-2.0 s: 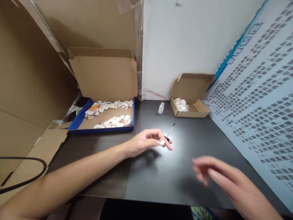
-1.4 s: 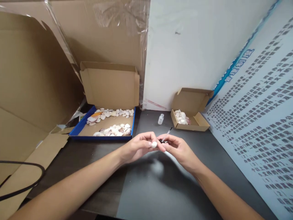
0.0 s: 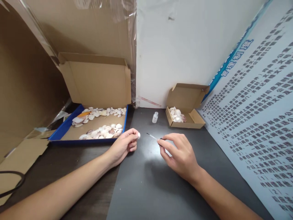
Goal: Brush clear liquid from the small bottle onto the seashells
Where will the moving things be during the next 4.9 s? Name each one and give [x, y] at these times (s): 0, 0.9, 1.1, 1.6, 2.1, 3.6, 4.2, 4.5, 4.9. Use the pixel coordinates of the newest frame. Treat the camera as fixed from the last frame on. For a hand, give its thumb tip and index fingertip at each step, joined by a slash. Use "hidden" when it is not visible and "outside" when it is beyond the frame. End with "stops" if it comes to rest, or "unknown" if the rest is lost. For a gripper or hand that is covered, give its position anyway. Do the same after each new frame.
black bottle cap with brush: [156, 139] [151, 143] [153, 141] [154, 143] [152, 145] [156, 147] [157, 143] [156, 144] [154, 145]
right hand: [164, 145]/[156, 143] [160, 149]/[154, 147] [159, 147]/[155, 146] [158, 148]/[155, 146] [158, 149]/[155, 148] [159, 149]/[158, 149] stops

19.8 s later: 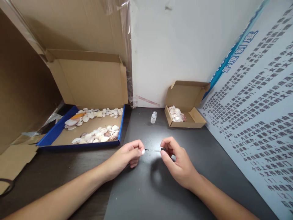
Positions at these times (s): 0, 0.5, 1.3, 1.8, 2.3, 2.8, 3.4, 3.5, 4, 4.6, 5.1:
small white seashell: [143, 152] [143, 149] [143, 150] [143, 149] [143, 148] [142, 145] [141, 144] stops
black bottle cap with brush: [158, 150] [156, 152] [158, 152] [157, 150] [158, 150] [156, 152] [156, 154] [154, 155] [154, 154] [153, 156] [155, 154]
left hand: [146, 151]/[141, 154] [144, 149]/[139, 152] [145, 149]/[141, 153] [144, 148]/[140, 152] [144, 146]/[138, 151] [144, 144]/[137, 150] [142, 142]/[137, 148] stops
right hand: [162, 152]/[162, 151] [162, 153]/[162, 152] [162, 150]/[163, 152] [162, 150]/[160, 151] [159, 152]/[160, 152] [160, 153]/[160, 154] [157, 158]/[158, 158] [156, 159]/[157, 157] [155, 159]/[157, 157] [155, 161]/[156, 159] [157, 160]/[158, 158]

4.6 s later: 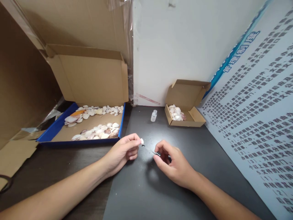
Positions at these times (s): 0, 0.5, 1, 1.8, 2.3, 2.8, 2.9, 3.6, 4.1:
black bottle cap with brush: [153, 153] [156, 151] [154, 152] [154, 149] [154, 150] [156, 147] [155, 149] [155, 149] [156, 146]
right hand: [155, 158]/[156, 156] [158, 157]/[158, 155] [156, 157]/[157, 154] [156, 154]/[157, 153] [156, 155]/[156, 154] [157, 154]/[159, 152] [158, 154]/[158, 153] [157, 154]/[157, 153] [158, 152]/[157, 151]

